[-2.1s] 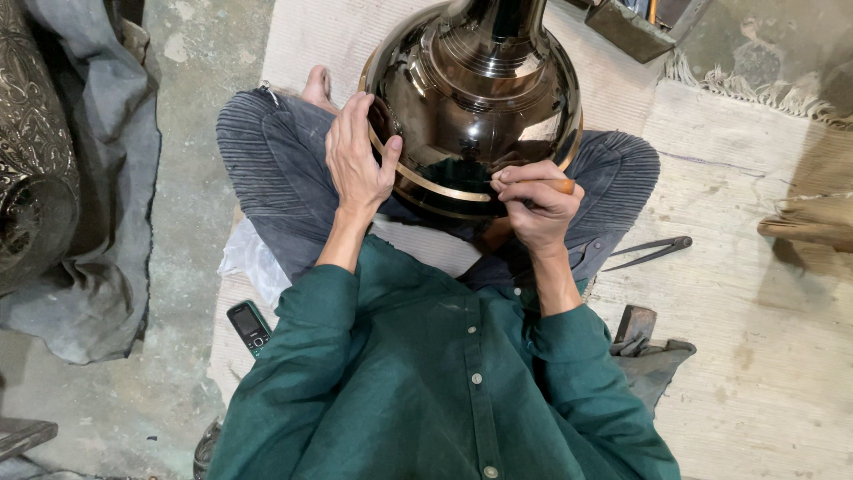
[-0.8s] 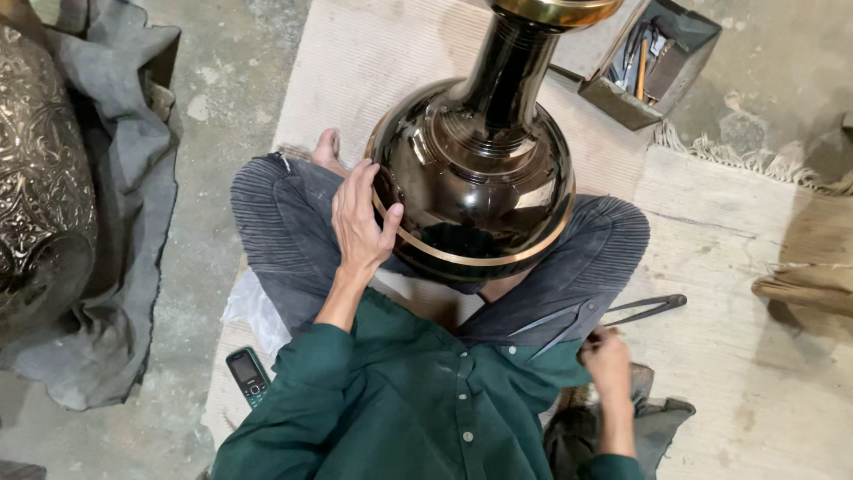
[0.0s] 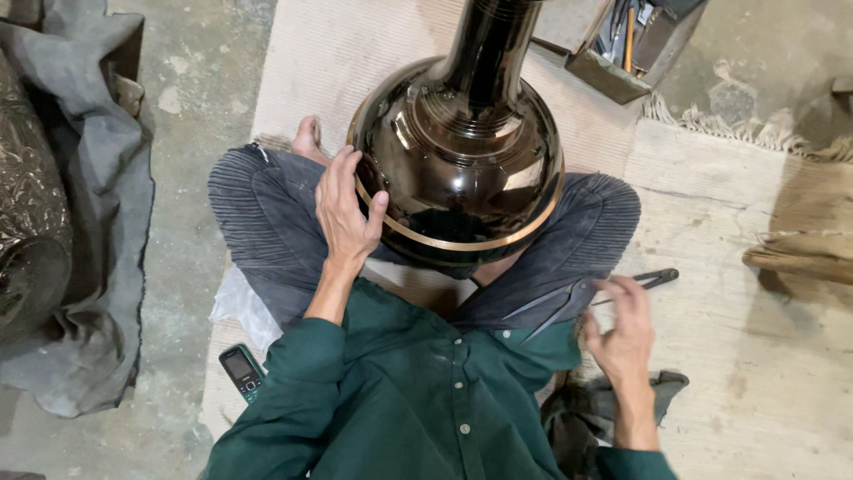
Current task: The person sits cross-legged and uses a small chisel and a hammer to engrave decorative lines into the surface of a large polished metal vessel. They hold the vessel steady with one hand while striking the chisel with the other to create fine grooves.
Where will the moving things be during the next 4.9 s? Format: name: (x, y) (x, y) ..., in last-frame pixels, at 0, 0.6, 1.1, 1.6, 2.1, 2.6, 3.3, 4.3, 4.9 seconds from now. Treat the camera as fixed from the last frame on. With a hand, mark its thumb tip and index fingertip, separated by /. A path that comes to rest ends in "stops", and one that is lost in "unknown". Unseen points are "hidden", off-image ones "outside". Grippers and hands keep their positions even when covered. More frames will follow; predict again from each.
large polished dark metal vase: (464, 124) (462, 125) (459, 118) (451, 105) (453, 112) (453, 113) (437, 101) stops
dark metal divider compass: (554, 307) (566, 288) (544, 159) (436, 30) (419, 18) (410, 14) (332, 37) (307, 38) (321, 42)
left hand: (385, 188)/(354, 151) (382, 189)/(354, 155) (471, 209)/(446, 177) (480, 207)/(476, 165) (481, 207)/(481, 159) (482, 208)/(480, 163) (411, 183)/(379, 159) stops
right hand: (586, 315)/(594, 288) (591, 292)/(589, 283) (567, 214)/(589, 161) (519, 158)/(513, 117) (517, 157)/(501, 119) (513, 155)/(491, 117) (480, 121)/(437, 129) (452, 123)/(424, 128) (455, 115)/(439, 125)

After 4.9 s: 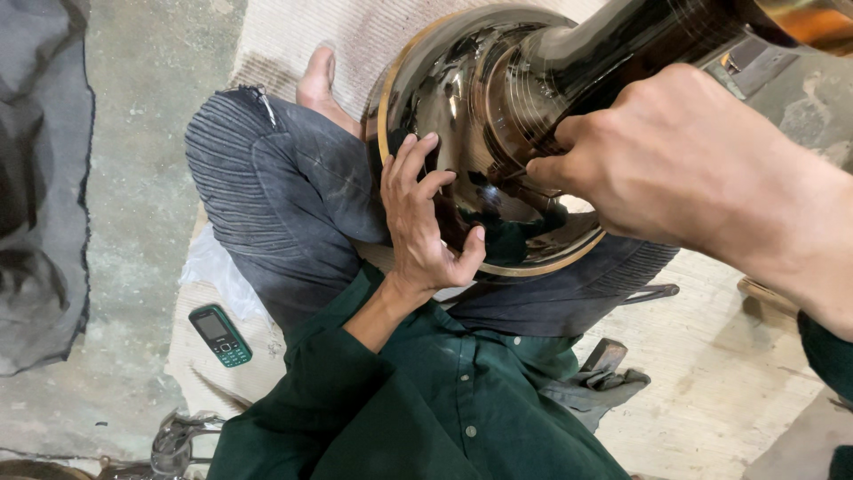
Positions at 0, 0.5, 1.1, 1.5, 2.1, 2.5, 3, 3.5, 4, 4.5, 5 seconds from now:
large polished dark metal vase: (536, 107) (540, 108) (551, 130) (556, 133) (547, 127) (546, 128) (549, 123) (538, 122) (546, 130) stops
dark metal divider compass: (522, 176) (535, 179) (584, 189) (587, 207) (603, 211) (624, 225) (643, 219) (629, 220) (662, 233) (679, 248) (670, 236)
left hand: (480, 222)/(448, 174) (483, 190)/(450, 128) (666, 85)/outside (630, 100)/outside (693, 109)/outside (746, 79)/outside (549, 215)/(523, 102) (554, 234)/(483, 150) (478, 219)/(432, 147) (472, 225)/(438, 144) (551, 237)/(497, 152)
right hand: (582, 168)/(545, 159) (615, 182)/(543, 164) (630, 211)/(571, 180) (616, 238)/(593, 217) (624, 224)/(585, 182) (661, 243)/(633, 209) (679, 227)/(649, 186) (625, 250)/(625, 193) (667, 263)/(673, 207) (684, 276)/(695, 220) (665, 265)/(674, 211)

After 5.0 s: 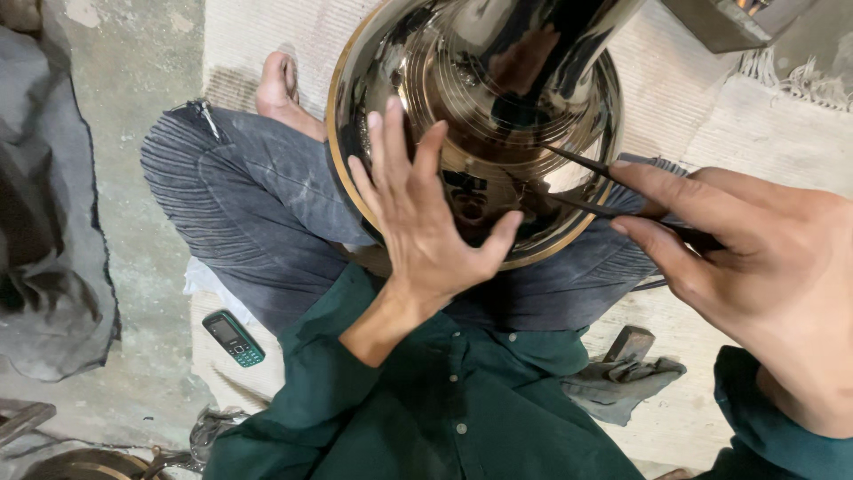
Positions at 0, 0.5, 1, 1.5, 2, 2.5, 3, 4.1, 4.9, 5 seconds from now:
dark metal divider compass: (624, 195) (587, 186) (581, 185) (573, 183) (567, 181) (564, 181) (561, 181) (552, 182) stops
left hand: (513, 208)/(429, 123) (525, 193)/(433, 107) (528, 191)/(432, 108) (528, 190)/(433, 109) (529, 188)/(429, 108) (530, 189)/(428, 108) (517, 210)/(421, 123) (551, 250)/(531, 181) (528, 249)/(527, 203) (513, 249)/(521, 219)
right hand: (622, 227)/(625, 166) (591, 221)/(590, 159) (588, 221)/(579, 162) (589, 223)/(573, 162) (592, 215)/(567, 159) (587, 210)/(566, 166) (603, 180)/(546, 150) (602, 191)/(540, 150) (599, 188)/(536, 151) (607, 188)/(536, 156)

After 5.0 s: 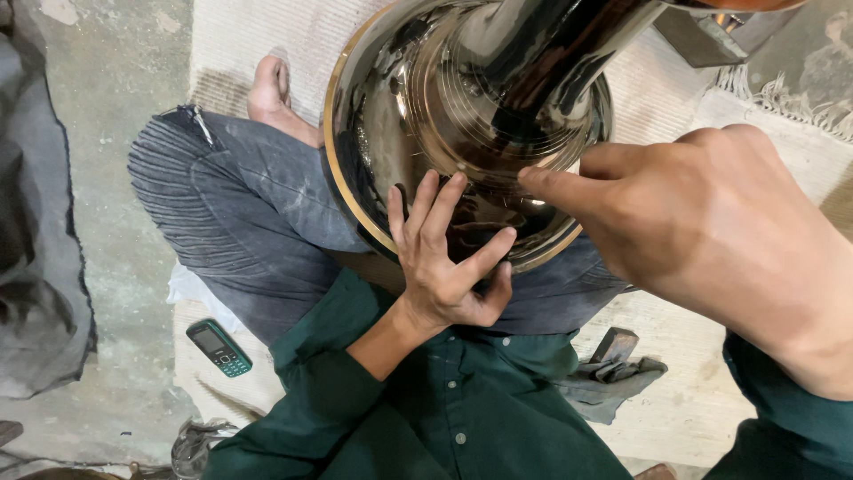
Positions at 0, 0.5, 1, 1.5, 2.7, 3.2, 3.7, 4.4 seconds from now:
large polished dark metal vase: (500, 103) (494, 105) (495, 106) (494, 99) (475, 94) (478, 96) (480, 96) (486, 93)
dark metal divider compass: (546, 197) (540, 199) (540, 199) (518, 176) (462, 189) (467, 183) (471, 183) (628, 185)
left hand: (508, 260)/(516, 231) (531, 254)/(524, 197) (530, 252)/(524, 198) (457, 244)/(428, 221) (450, 245)/(424, 210) (450, 246)/(425, 213) (451, 244)/(426, 213) (517, 257)/(503, 227)
right hand: (602, 204)/(532, 170) (598, 208)/(538, 177) (594, 208)/(532, 178) (576, 217)/(497, 169) (525, 173)/(525, 174) (525, 165)/(539, 171) (529, 184)/(510, 175) (639, 219)/(631, 167)

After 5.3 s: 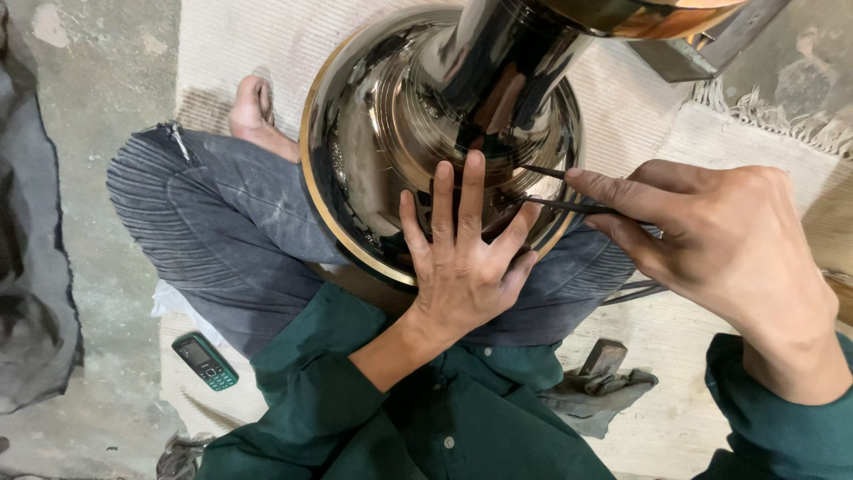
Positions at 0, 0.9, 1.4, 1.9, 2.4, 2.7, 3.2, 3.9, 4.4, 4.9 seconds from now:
large polished dark metal vase: (469, 113) (468, 114) (468, 114) (462, 114) (464, 110) (466, 104) (457, 105) stops
dark metal divider compass: (584, 195) (548, 193) (555, 205) (513, 209) (544, 196) (548, 181) (512, 195) (495, 190) stops
left hand: (534, 252)/(536, 207) (534, 250)/(532, 207) (475, 256)/(456, 261) (466, 248)/(448, 258) (466, 246)/(445, 252) (462, 242)/(442, 238) (463, 241)/(460, 197) (468, 238)/(466, 185) stops
right hand: (603, 224)/(580, 177) (596, 221)/(554, 183) (612, 232)/(530, 199) (598, 216)/(499, 198) (600, 206)/(531, 184) (598, 214)/(556, 173) (511, 213)/(488, 154) (498, 208)/(481, 154) (492, 205)/(473, 155) (497, 213)/(477, 156)

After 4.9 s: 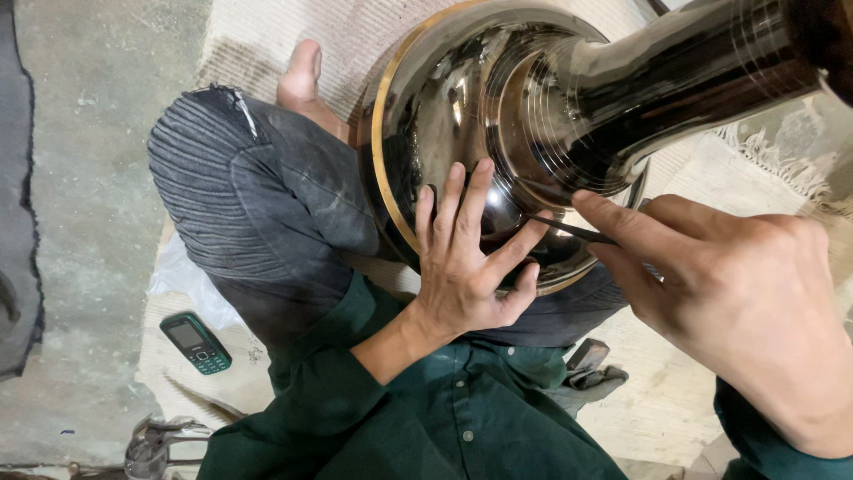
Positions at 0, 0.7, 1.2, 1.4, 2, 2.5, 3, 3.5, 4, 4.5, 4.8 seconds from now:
large polished dark metal vase: (549, 120) (551, 123) (547, 110) (546, 108) (545, 109) (547, 110) (554, 108) (567, 129) (564, 132) (566, 126) (562, 124)
dark metal divider compass: (597, 232) (593, 229) (513, 178) (508, 176) (524, 183) (537, 181) (540, 178) (591, 239) (642, 258) (635, 251) (628, 248)
left hand: (535, 263)/(548, 214) (499, 262)/(498, 258) (492, 259)/(490, 257) (488, 261)/(487, 257) (484, 261)/(485, 260) (486, 260)/(486, 258) (489, 253)/(485, 248) (685, 132)/outside (734, 147)/outside (542, 242)/(503, 143) (548, 226)/(487, 140)
right hand: (599, 254)/(591, 191) (606, 249)/(588, 190) (587, 186)/(524, 167) (589, 183)/(533, 178) (579, 175)/(533, 169) (615, 185)/(543, 154) (605, 182)/(542, 139) (596, 259)/(570, 198) (629, 287)/(632, 230) (619, 269)/(622, 210) (613, 265)/(617, 205)

